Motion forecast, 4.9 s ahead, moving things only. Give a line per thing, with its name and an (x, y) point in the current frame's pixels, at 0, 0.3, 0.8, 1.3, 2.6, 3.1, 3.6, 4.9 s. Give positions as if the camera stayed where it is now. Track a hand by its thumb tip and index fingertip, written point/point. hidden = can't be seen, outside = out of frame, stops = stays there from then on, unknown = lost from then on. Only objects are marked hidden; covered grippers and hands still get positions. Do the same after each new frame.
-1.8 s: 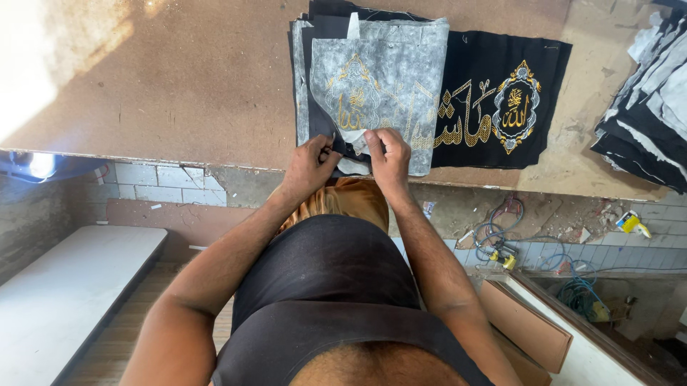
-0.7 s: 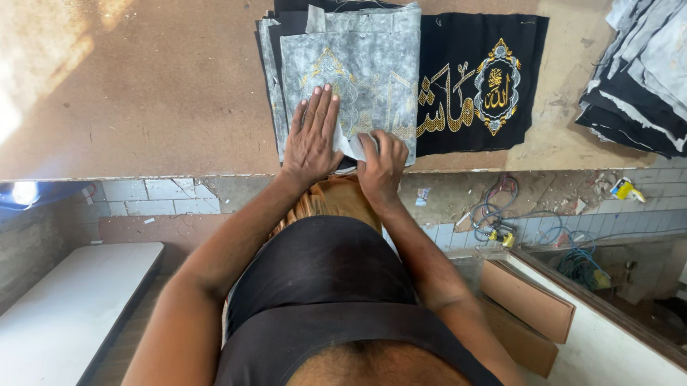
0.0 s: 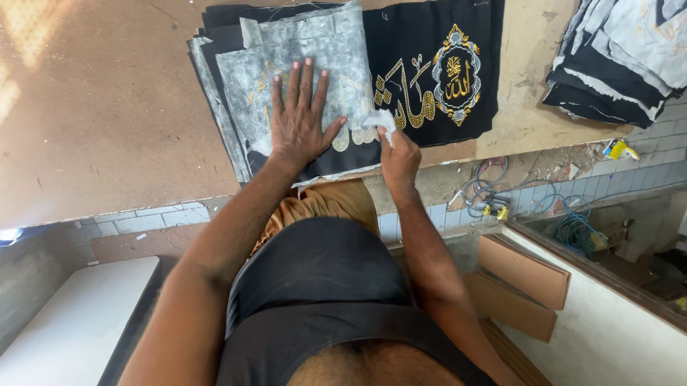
black cloth panel with gold embroidery: (301, 102) (341, 52) (341, 52) (350, 44) (307, 97) (322, 77) (335, 48) (329, 40)
torn piece of white backing paper: (381, 121) (398, 162) hidden hidden hidden hidden hidden hidden
torn sheet of white backing paper: (306, 51) (306, 51) (306, 51) (313, 65) outside (353, 39) outside hidden
left hand: (346, 118)/(323, 69) (350, 109)/(326, 62) (337, 130)/(320, 121) (341, 143)/(328, 134) (330, 152)/(316, 144) (340, 73)/(295, 38) (342, 64)/(280, 22) (285, 89)/(255, 79)
right hand: (380, 130)/(384, 128) (408, 168)/(409, 167) outside (319, 127)/(308, 102) outside (331, 59)/(325, 27) outside outside

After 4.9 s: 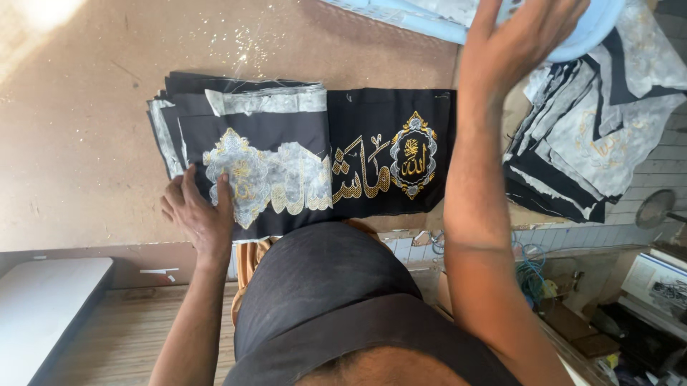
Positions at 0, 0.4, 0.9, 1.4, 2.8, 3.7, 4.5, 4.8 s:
black cloth panel with gold embroidery: (261, 166) (274, 162) (278, 154) (284, 143) (348, 152) (399, 149) stops
black cloth panel with gold embroidery: hidden hidden hidden hidden (258, 191) (277, 165) (256, 164) (244, 172)
torn piece of white backing paper: hidden hidden hidden hidden (272, 225) (272, 225) (276, 179) (310, 181)
left hand: (226, 179)/(197, 170) (229, 179)/(221, 183) (233, 158)/(214, 151) (231, 154)/(210, 152) (289, 198)/(275, 184) (246, 192)/(220, 174) (259, 200)/(226, 165) (247, 206)/(217, 166)
right hand: (473, 11)/outside (307, 188)/(311, 171) (287, 245)/(282, 207) (291, 228)/(288, 210) (390, 142)/(388, 133) (343, 201)/(358, 174) (297, 170)/(295, 162) (300, 186)/(321, 167)

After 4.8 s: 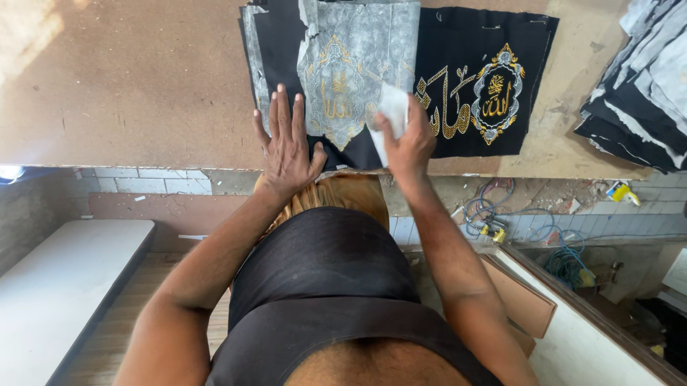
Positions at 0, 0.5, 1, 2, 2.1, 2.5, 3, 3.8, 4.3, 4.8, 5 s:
black cloth panel with gold embroidery: (338, 86) (341, 107) (339, 105) (403, 96) (403, 96) (422, 88) (426, 93) (423, 83) (412, 76) (406, 86) (402, 79)
torn piece of white backing paper: (391, 113) (442, 130) (392, 157) outside hidden hidden hidden hidden hidden hidden hidden
torn sheet of white backing paper: (376, 27) (376, 27) (376, 27) (376, 27) (376, 27) (429, 43) (437, 31) (440, 22) outside (490, 34) outside
left hand: (320, 142)/(294, 95) (370, 142)/(350, 85) (385, 140)/(373, 86) (384, 158)/(343, 143) (392, 164)/(348, 150) (412, 149)/(360, 138) (426, 116)/(373, 95) (446, 54)/(371, 24) (452, 53)/(378, 17) (465, 62)/(397, 4) (465, 60)/(400, 1)
right hand: (379, 118)/(404, 96) (449, 124)/(456, 111) (411, 152)/(413, 145) outside (497, 15)/outside (386, 125)/(391, 109) (391, 103)/(392, 81) (416, 47)/(422, 20) outside (483, 29)/(498, 14) outside

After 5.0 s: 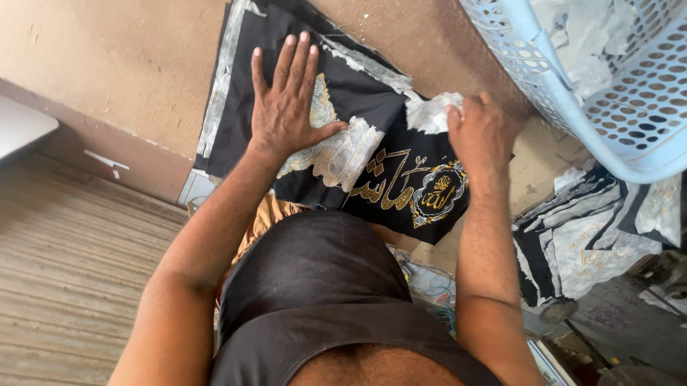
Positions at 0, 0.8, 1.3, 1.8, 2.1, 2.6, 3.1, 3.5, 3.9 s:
black cloth panel with gold embroidery: (306, 113) (305, 113) (305, 113) (305, 113) (305, 113) (305, 113) (309, 122) (294, 133) (285, 138)
torn sheet of white backing paper: (434, 113) (464, 116) hidden hidden hidden hidden hidden hidden hidden
left hand: (347, 129)/(311, 48) (354, 122)/(319, 49) (350, 107)/(309, 39) (352, 110)/(311, 36) (351, 109)/(316, 34) (318, 113)/(295, 55) (201, 148)/(201, 129) (201, 149)/(203, 139) (216, 154)/(214, 140)
right hand: (445, 108)/(466, 109) (461, 85)/(471, 80) (360, 67)/(390, 42) (534, 42)/(540, 30) (404, 136)/(439, 114) (408, 199)/(449, 196) (255, 185)/(263, 174) (256, 189)/(259, 186) (258, 187)/(262, 183)

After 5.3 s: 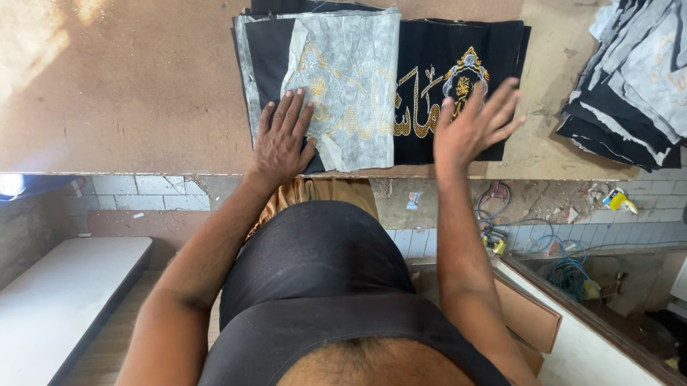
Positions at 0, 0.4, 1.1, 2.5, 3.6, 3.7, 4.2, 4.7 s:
torn sheet of white backing paper: (349, 150) (338, 148) (402, 116) (353, 58) (345, 47) outside (369, 35) (466, 22)
left hand: (315, 139)/(309, 102) (325, 132)/(312, 94) (338, 130)/(313, 86) (345, 117)/(287, 110) (369, 71)/(297, 60) (371, 74)/(292, 62) (388, 52)/(314, 17) (398, 41)/(318, 12)
right hand: (449, 102)/(481, 87) (339, 158)/(342, 148) (410, 117)/(419, 111) (349, 72)/(364, 58) (330, 62)/(331, 47) outside (353, 51)/(358, 26) (481, 35)/(499, 16)

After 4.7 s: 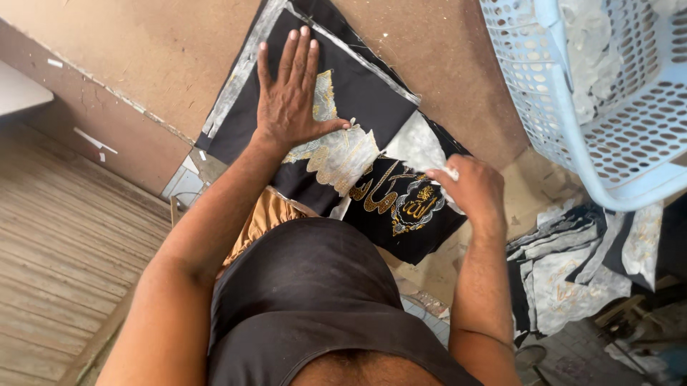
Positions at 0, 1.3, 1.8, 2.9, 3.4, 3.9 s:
thin strip of white backing paper: hidden (405, 126) (408, 125) (424, 105) hidden hidden
left hand: (351, 129)/(307, 45) (377, 168)/(357, 94) (381, 164)/(362, 89) (376, 166)/(360, 92) (374, 158)/(355, 87) (358, 158)/(378, 117)
right hand: (423, 171)/(447, 167) outside (403, 131)/(400, 139) (416, 103)/(412, 113) (592, 91)/(610, 92) (330, 188)/(334, 187)

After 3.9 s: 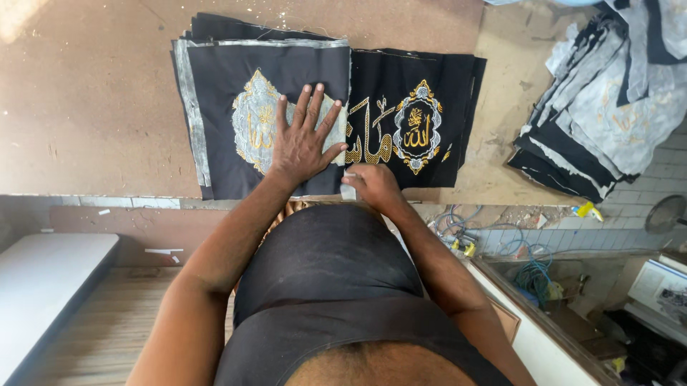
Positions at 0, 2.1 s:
right hand: (344, 185)/(348, 182) outside

